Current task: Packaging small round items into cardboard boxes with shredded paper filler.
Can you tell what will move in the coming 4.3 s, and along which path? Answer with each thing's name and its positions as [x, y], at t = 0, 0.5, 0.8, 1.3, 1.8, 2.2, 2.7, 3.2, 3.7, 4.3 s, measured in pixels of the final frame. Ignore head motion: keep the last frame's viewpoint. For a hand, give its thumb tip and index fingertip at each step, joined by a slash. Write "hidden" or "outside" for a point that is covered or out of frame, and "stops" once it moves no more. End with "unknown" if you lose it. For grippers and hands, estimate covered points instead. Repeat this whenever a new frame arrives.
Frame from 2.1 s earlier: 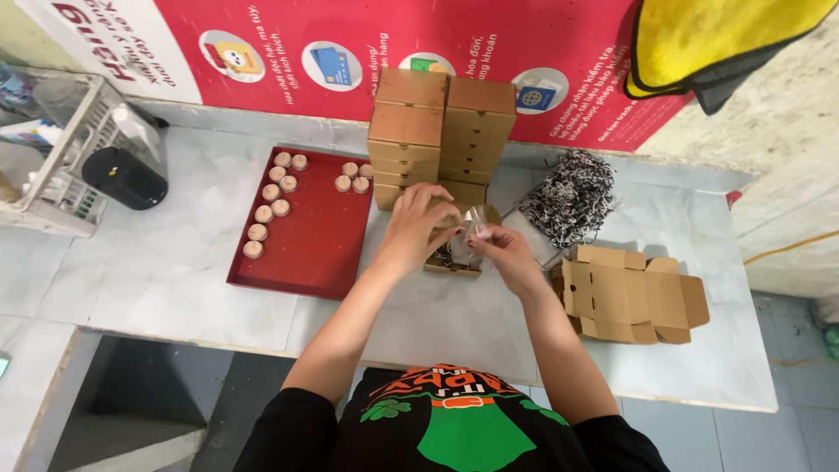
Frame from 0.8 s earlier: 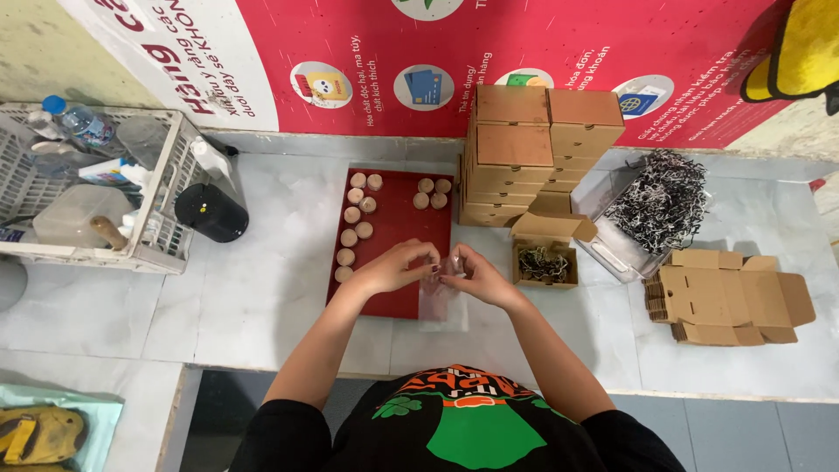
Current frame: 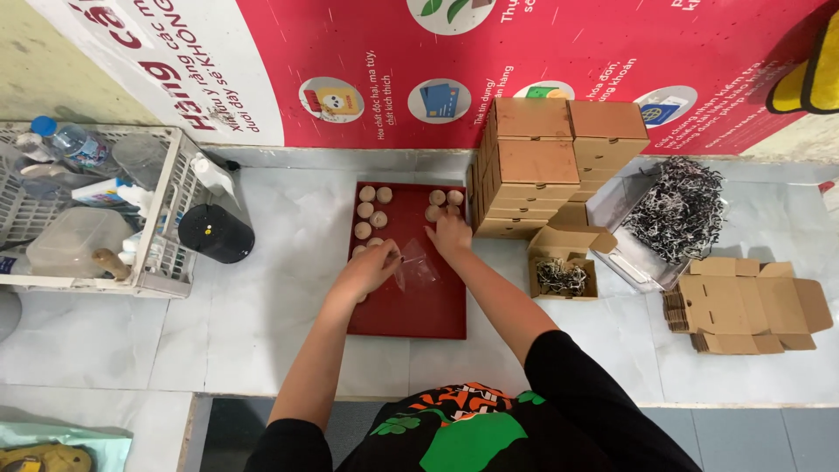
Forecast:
clear plastic bag: [416, 266] [411, 262] [417, 255] [463, 263] [521, 272] [578, 267] [562, 279] [562, 285] [621, 286] [656, 287]
round pink tealight candle: [433, 214] [430, 218] [434, 219] [466, 251] [523, 278] [579, 270] [562, 282] [560, 286] [619, 291] [656, 292]
small brown cardboard box: [564, 271] [564, 271] [564, 271] [564, 271] [564, 271] [564, 271] [564, 271] [564, 271] [623, 280] [661, 281]
left hand: [399, 260]/[393, 256] [401, 259]/[394, 253] [408, 262]/[404, 256] [458, 276]/[462, 268] [518, 261]/[510, 253] [550, 262]/[542, 258] [541, 284]/[536, 281] [545, 277]/[533, 266] [618, 300]/[584, 249] [666, 320]/[620, 244]
right hand: [426, 229]/[443, 211] [424, 226]/[440, 210] [432, 231]/[440, 210] [481, 261]/[466, 240] [542, 277]/[536, 256] [612, 280]/[607, 276] [584, 275]/[589, 273] [587, 276]/[590, 276] [666, 282]/[656, 267] [712, 266]/[708, 270]

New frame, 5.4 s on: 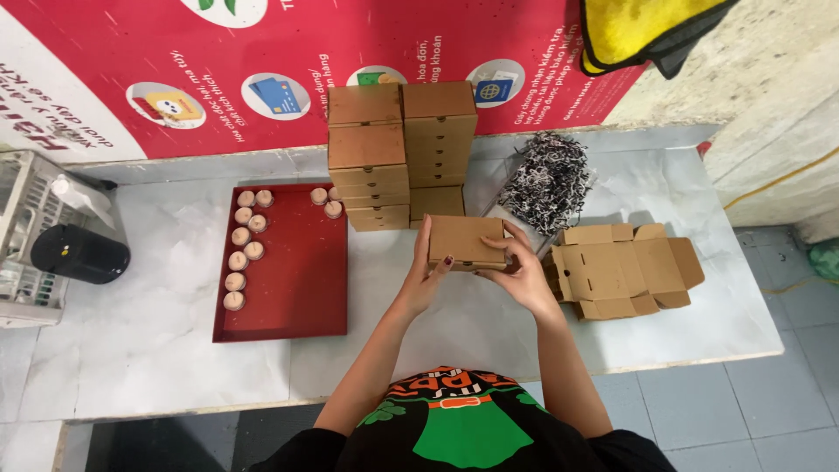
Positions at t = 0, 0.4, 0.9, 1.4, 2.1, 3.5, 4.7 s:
small brown cardboard box: [467, 243] [442, 200] [446, 192] stops
foldable brown cardboard box: [624, 270] [624, 270] [624, 270] [624, 270] [619, 213] [462, 239] [483, 222]
left hand: [452, 255]/[427, 215] [376, 237]/[347, 215] [373, 238]/[342, 219] [508, 291]/[513, 279] [554, 268]/[565, 271] [434, 262]/[420, 217] [451, 266]/[441, 219]
right hand: [481, 270]/[484, 240] [457, 221]/[462, 200] [442, 221]/[458, 189] [556, 268]/[568, 266] [595, 266]/[594, 263] [495, 282]/[500, 238] [502, 268]/[523, 225]

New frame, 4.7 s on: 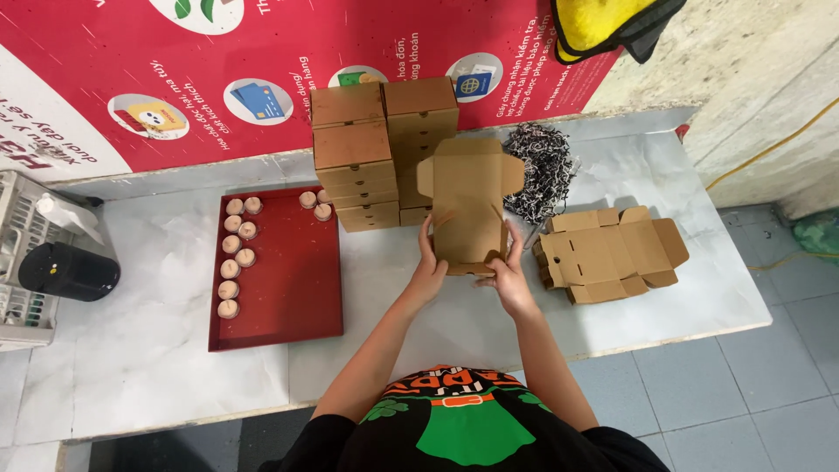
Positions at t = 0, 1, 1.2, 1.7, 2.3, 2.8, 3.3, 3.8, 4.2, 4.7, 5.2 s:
foldable brown cardboard box: [468, 216] [436, 249] [430, 245] [438, 254] stops
clump of black-and-white shredded paper: hidden hidden hidden hidden [532, 184] [463, 186] [446, 225] [441, 232] [445, 241] [432, 259] [441, 253]
left hand: [440, 263]/[428, 216] [410, 244]/[415, 247] [403, 238]/[403, 238] [448, 240]/[436, 222] [535, 175]/[527, 169] [460, 178]/[465, 170] [446, 221]/[448, 211] [436, 223]/[440, 212] [439, 249]/[443, 233] [415, 265]/[417, 245] [405, 259]/[408, 243]
right hand: [490, 261]/[508, 218] [462, 239]/[461, 233] [527, 203]/[539, 194] [549, 178]/[553, 174] [522, 202]/[537, 165] [526, 200]/[523, 186] [445, 273]/[454, 250] [460, 257]/[443, 233] [457, 245]/[454, 232] [458, 256]/[450, 243] [462, 252]/[457, 244]

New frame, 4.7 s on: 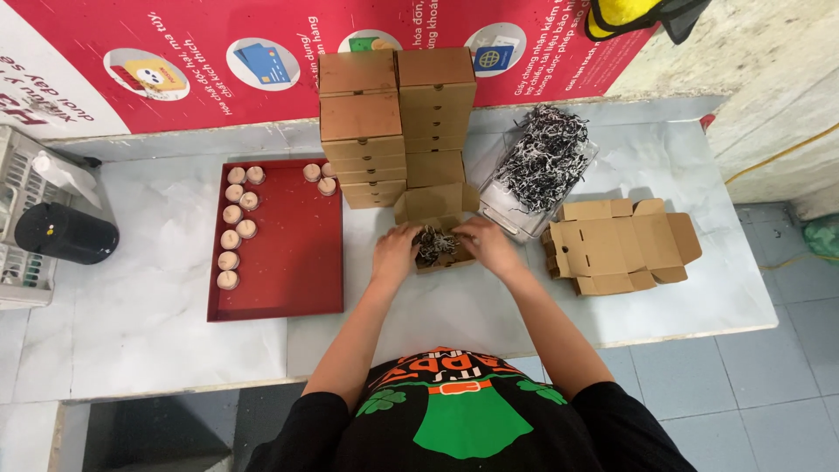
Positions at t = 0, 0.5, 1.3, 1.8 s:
left hand: [417, 249]/[420, 229] [408, 242]/[411, 226] [414, 240]/[419, 223] [398, 246]/[400, 242]

